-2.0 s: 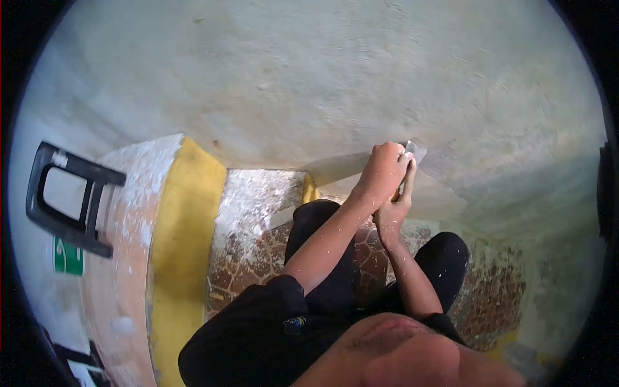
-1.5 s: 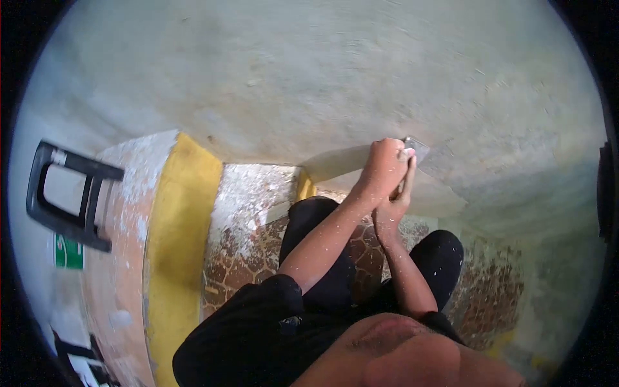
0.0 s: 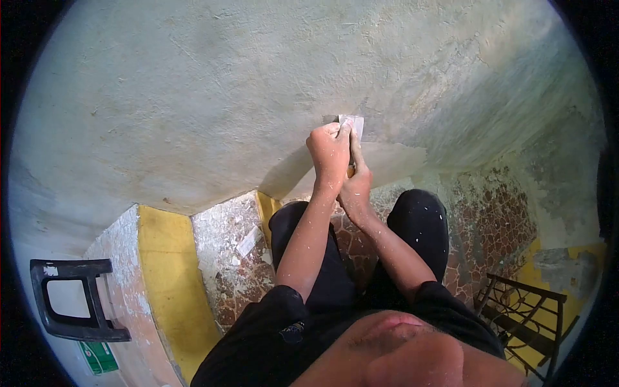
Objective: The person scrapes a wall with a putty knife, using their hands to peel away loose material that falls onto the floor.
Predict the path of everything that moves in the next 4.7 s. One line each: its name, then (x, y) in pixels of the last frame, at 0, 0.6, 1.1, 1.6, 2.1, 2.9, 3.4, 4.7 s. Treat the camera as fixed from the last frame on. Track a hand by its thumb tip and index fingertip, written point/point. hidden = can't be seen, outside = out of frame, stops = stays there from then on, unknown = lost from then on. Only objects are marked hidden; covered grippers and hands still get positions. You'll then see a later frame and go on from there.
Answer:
metal putty knife: (351, 131) (351, 128) (353, 127) (356, 123) (359, 120) (343, 136) (346, 130) (342, 130)
left hand: (347, 123)/(345, 131) (346, 122)/(343, 134) (348, 120)/(346, 133) (350, 116)/(349, 130) (354, 110)/(346, 127) (337, 132)/(335, 145) (343, 126)/(342, 132) (339, 127)/(338, 137)
right hand: (335, 160)/(356, 129) (322, 159)/(354, 128) (333, 157)/(358, 124) (338, 155)/(360, 121) (332, 150)/(361, 119) (329, 167)/(348, 135) (344, 167)/(353, 129) (342, 167)/(349, 127)

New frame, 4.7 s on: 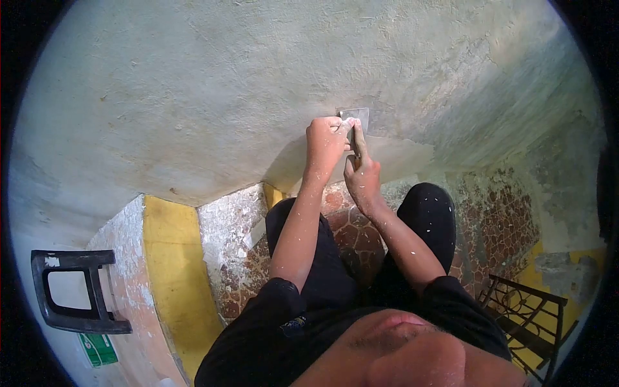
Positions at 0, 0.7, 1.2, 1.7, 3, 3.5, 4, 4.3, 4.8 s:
metal putty knife: (354, 123) (356, 118) (361, 115) (358, 119) (351, 122) (351, 114) (393, 98) (349, 122) (353, 117)
left hand: (352, 119)/(350, 129) (350, 110)/(345, 124) (355, 106)/(358, 112) (354, 106)/(351, 112) (345, 118)/(346, 126) (344, 108)/(343, 109) (358, 115)/(358, 120) (345, 116)/(339, 134) (344, 113)/(344, 123)
right hand: (353, 159)/(361, 120) (347, 151)/(362, 114) (370, 150)/(366, 109) (357, 153)/(364, 115) (348, 154)/(355, 118) (323, 142)/(354, 109) (378, 132)/(401, 99) (348, 155)/(356, 120) (346, 149)/(356, 112)

